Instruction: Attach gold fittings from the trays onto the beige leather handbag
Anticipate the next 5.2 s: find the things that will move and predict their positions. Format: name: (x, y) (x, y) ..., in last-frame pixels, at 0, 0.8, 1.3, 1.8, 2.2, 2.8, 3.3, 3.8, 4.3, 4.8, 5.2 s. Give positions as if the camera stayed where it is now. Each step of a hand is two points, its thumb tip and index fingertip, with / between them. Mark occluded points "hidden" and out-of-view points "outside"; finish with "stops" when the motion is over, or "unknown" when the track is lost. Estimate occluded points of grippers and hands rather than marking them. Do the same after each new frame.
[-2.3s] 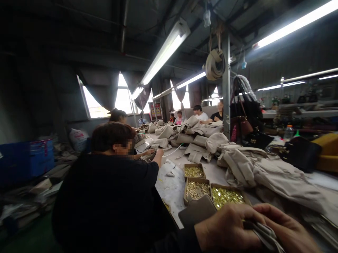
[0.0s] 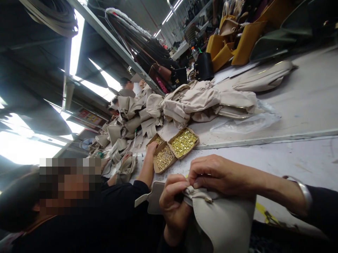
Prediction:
beige leather handbag: (219, 219) (220, 219) (223, 223) (222, 220) (223, 224) (220, 224) (220, 223) (222, 222) (221, 222) (224, 226) (223, 230)
left hand: (194, 194)/(188, 188) (194, 195)/(186, 189) (195, 195)/(185, 187) (196, 195)/(184, 186) (195, 194)/(185, 185) (194, 191)/(184, 181) (193, 188)/(185, 176) (193, 187)/(185, 174) (194, 186)/(186, 175) (198, 186)/(189, 175) (200, 189)/(194, 179)
right hand: (192, 185)/(193, 189) (195, 188)/(192, 190) (193, 191)/(193, 193) (196, 191)/(193, 190) (193, 189)/(195, 193) (193, 185)/(196, 190) (192, 183)/(198, 185) (195, 182)/(195, 183) (196, 180)/(199, 184) (195, 179)/(198, 184) (196, 183)/(203, 189)

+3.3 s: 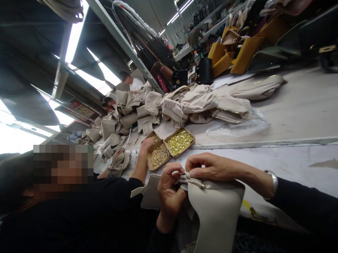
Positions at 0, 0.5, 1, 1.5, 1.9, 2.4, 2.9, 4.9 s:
beige leather handbag: (211, 213) (213, 212) (212, 213) (215, 216) (213, 220) (205, 231) (185, 234) (183, 142)
left hand: (188, 182)/(182, 170) (189, 181)/(182, 169) (190, 180)/(183, 170) (193, 181)/(185, 170) (194, 183)/(190, 175) (177, 194)/(179, 190) (150, 215)/(153, 204) (145, 126)/(144, 123)
right hand: (188, 176)/(193, 179) (191, 176)/(191, 177) (192, 175)/(194, 178) (191, 174)/(193, 179) (192, 177)/(197, 183) (186, 171)/(203, 179) (189, 165)/(205, 173) (200, 172)/(204, 176)

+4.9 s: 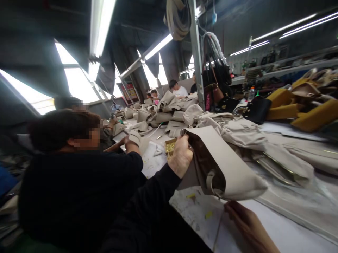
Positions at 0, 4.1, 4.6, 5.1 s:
beige leather handbag: hidden (206, 105) (200, 91) outside
left hand: (192, 132)/(192, 128) (201, 92)/(200, 93) (180, 84)/(176, 92) (204, 235)/(224, 248)

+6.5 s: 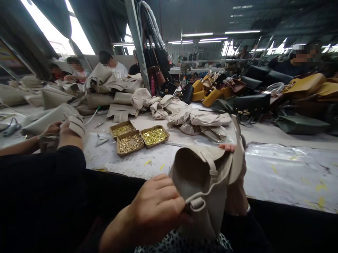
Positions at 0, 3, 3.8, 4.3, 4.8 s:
beige leather handbag: (205, 188) (185, 154) (181, 159) (194, 156) (190, 154)
beige zippered inner pouch: (207, 118) (235, 98) (202, 146) (173, 153) (174, 156)
left hand: (188, 215)/(186, 206) (187, 144)/(191, 136) (176, 124)/(180, 128) (175, 129)/(176, 128) (170, 129)/(174, 126)

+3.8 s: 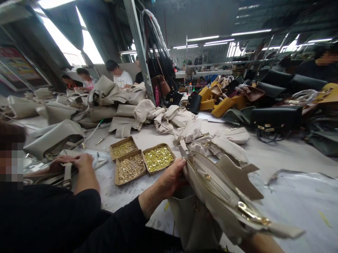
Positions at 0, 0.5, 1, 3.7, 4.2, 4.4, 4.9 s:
beige leather handbag: (195, 218) (213, 208) (209, 209) (162, 175) (201, 200) (205, 198) (208, 203)
beige zippered inner pouch: (224, 197) (182, 204) (182, 204) hidden (182, 212) (185, 211) (190, 216)
small gold screw fitting: hidden hidden hidden (117, 141) (183, 161) (194, 170) (192, 168)
left hand: (186, 159)/(191, 159) (185, 163)/(186, 160) (178, 161)/(182, 155) (145, 156)/(145, 149) (187, 170)/(191, 172) (189, 170)/(191, 171) (192, 172)/(197, 172)

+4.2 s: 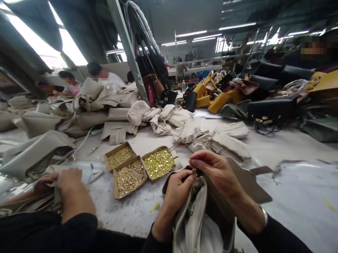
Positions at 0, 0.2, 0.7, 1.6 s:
beige leather handbag: (217, 211) (219, 207) (223, 212) (224, 213)
beige zippered inner pouch: (195, 225) (200, 222) (206, 227) (207, 227)
small gold screw fitting: (192, 169) (204, 176) stops
left hand: (194, 175)/(199, 177) (197, 175)/(199, 176) (201, 178)/(205, 177) (202, 178)/(207, 175)
right hand: (193, 163)/(191, 161) (205, 176)/(205, 174) stops

